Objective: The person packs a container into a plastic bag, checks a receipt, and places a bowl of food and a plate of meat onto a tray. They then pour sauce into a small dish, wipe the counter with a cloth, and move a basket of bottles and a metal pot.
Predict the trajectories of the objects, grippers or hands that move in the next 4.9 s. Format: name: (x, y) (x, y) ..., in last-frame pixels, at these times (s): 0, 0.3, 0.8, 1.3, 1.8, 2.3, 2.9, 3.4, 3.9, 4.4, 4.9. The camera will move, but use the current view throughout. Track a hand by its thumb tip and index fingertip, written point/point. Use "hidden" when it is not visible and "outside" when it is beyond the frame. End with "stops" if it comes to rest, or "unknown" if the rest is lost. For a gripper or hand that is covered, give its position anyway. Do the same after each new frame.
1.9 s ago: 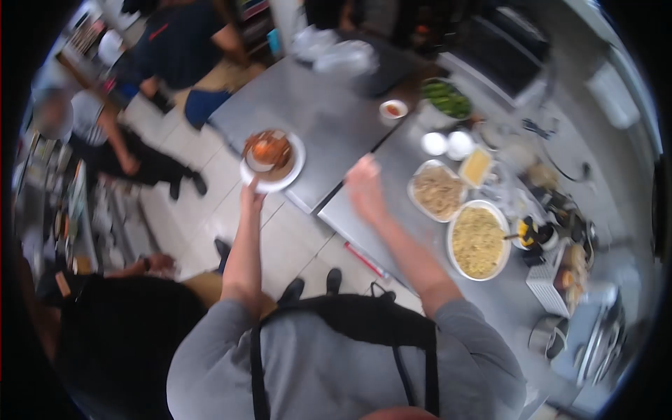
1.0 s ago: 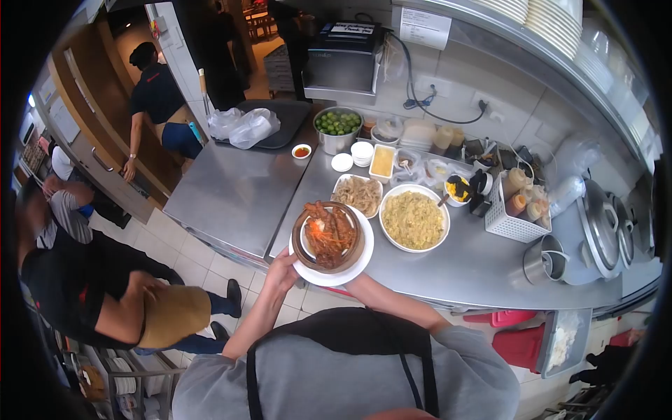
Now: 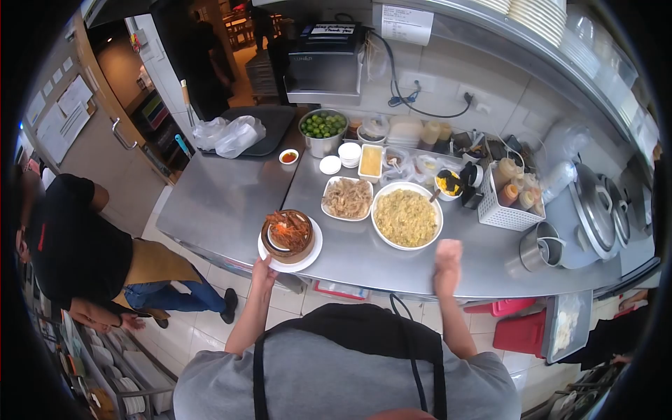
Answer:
white plate with bamboo steamer of food: (289, 238) (285, 232) (229, 206) (213, 182) stops
pink cloth: (448, 254) (446, 245) (478, 255) stops
large white bowl of noodles: (406, 216) (406, 216) (406, 216) (406, 216) (403, 219) (275, 219) (254, 201) stops
square white dish of meat: (346, 198) (346, 198) (346, 198) (346, 198) (338, 205) (204, 229) (203, 220) stops
paper receipt: (405, 25) (405, 25) (405, 25) (405, 25) (405, 25) (405, 25) (405, 25) (405, 25) (405, 37) (370, 234) (368, 235)
left hand: (270, 252)/(270, 247) (262, 246)/(263, 241) (219, 222)/(220, 218) (278, 201)/(282, 200) (318, 215)/(322, 208) (198, 247)/(199, 241) (196, 236)/(198, 231) (194, 211)/(193, 209) (370, 205)/(371, 203) (360, 245)/(353, 226) (367, 252)/(359, 228)
right hand: (441, 259)/(444, 245) (447, 254)/(449, 244) (440, 265)/(446, 257) (426, 247)/(431, 240) (421, 241)/(421, 232) (301, 224)/(301, 217) (274, 198)/(275, 194) (342, 176)/(341, 176) (414, 58)/(418, 53) (383, 238)/(381, 233) (381, 250)/(374, 245)

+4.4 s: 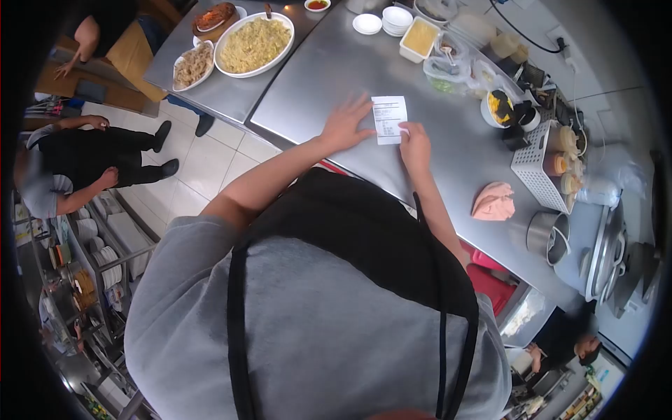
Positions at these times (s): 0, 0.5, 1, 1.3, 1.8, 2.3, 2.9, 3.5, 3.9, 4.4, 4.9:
right hand: (404, 130)/(403, 124) (397, 144)/(390, 135) (389, 139)/(380, 131) (407, 138)/(398, 127) (388, 136)/(377, 124) (402, 122)/(405, 109) unknown

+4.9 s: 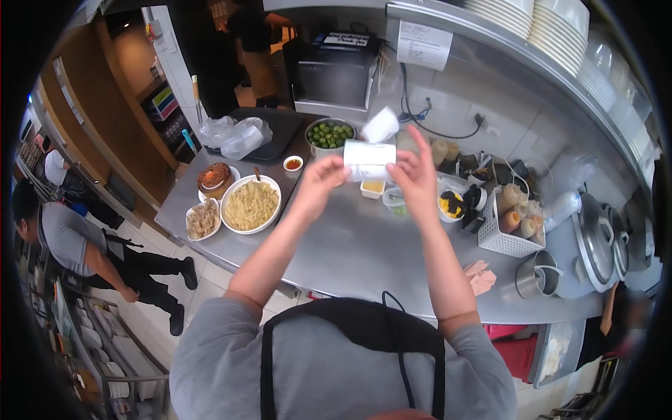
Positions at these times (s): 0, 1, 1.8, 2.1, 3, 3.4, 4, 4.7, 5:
curled paper receipt: (370, 159) (474, 62) stops
paper order slip: (380, 125) (320, 192) (371, 283) (493, 318) hidden hidden hidden hidden hidden
left hand: (345, 166)/(350, 161) (316, 188)/(320, 178) (363, 275)/(366, 270) (359, 328)/(359, 325) (398, 394)/(395, 390) (425, 405)/(421, 402) (402, 400)/(400, 398) (333, 314)/(331, 311) (349, 233)/(344, 230)
right hand: (391, 165)/(408, 129) (491, 62)/(492, 51) (393, 283)/(382, 278) (500, 333)/(498, 322) unknown

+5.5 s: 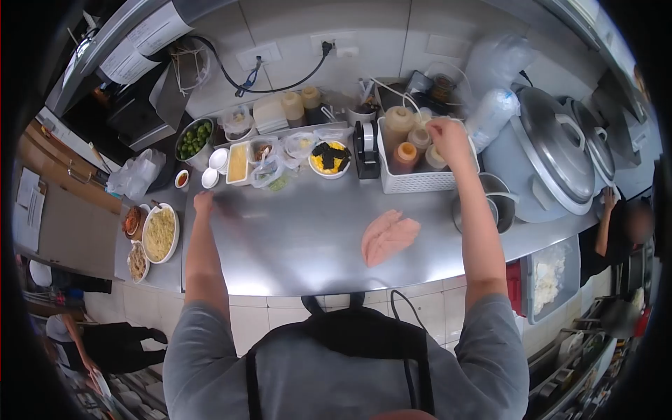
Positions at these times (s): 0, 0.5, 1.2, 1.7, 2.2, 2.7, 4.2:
small white sauce dish: (210, 177) (210, 176) (207, 199) (242, 217) (263, 218) (279, 218) (216, 250)
squeeze bottle of brown sauce: (445, 134) (438, 132) (375, 127) (295, 195) (321, 194) (340, 193) hidden
left hand: (211, 186)/(209, 191) (202, 181)/(202, 182) (197, 202)/(204, 194) (226, 216)/(237, 210) (247, 214)/(258, 209) (260, 216)/(271, 209) (209, 256)/(210, 253)
right hand: (431, 130)/(433, 124) (404, 138)/(426, 133) (347, 132)/(385, 88) (299, 203)/(262, 186) (321, 196)/(286, 185) (334, 206)/(338, 168) (367, 232)/(369, 228)

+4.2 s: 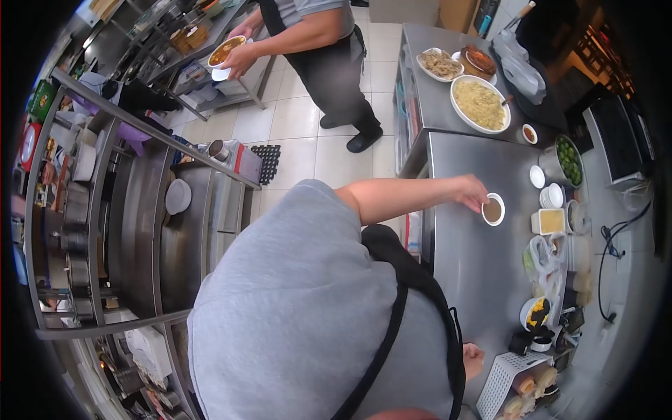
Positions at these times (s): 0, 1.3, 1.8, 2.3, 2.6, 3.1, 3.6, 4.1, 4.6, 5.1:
pink cloth: (474, 360) (498, 283) (427, 400) (494, 321) (495, 254) (469, 377) outside (468, 396) (485, 338) (439, 388)
small white sauce dish: (492, 209) (508, 170) (515, 157) (522, 157) stops
left hand: (487, 200)/(486, 195) (503, 161)/(501, 160) (511, 152)/(511, 149) (537, 143)/(536, 143) (582, 139)/(582, 139) (607, 202)/(607, 202) (550, 212)/(549, 212) (523, 242)/(520, 242) (520, 269)/(516, 269) (535, 362)/(532, 359)
right hand: (476, 349)/(477, 350) (492, 272)/(504, 263) (436, 391)/(441, 401) (506, 310)/(508, 320) (486, 239)/(500, 234) (481, 370)/(494, 374) outside/(418, 419) (478, 387)/(481, 398) (482, 333)/(493, 334) (436, 389)/(447, 392)

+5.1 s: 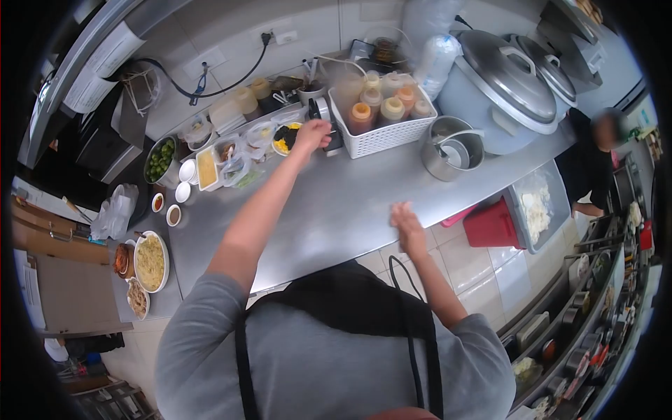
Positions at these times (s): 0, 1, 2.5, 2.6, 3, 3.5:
pink cloth: (401, 215) (455, 200) (393, 112) (380, 121) (360, 206) (411, 204)
white basket of squeeze bottles: (382, 115) (364, 158) (277, 206) (277, 207) (283, 211) (283, 211)
left hand: (328, 122)/(329, 125) (327, 180)/(328, 178) (223, 232)/(230, 233) (223, 232)/(229, 233) (191, 239)/(190, 236) (425, 159)/(416, 155)
right hand: (403, 218)/(401, 206) (451, 194)/(457, 187) (382, 115)/(390, 104) (373, 134)/(379, 121) (365, 224)/(368, 206) (432, 215)/(430, 201)

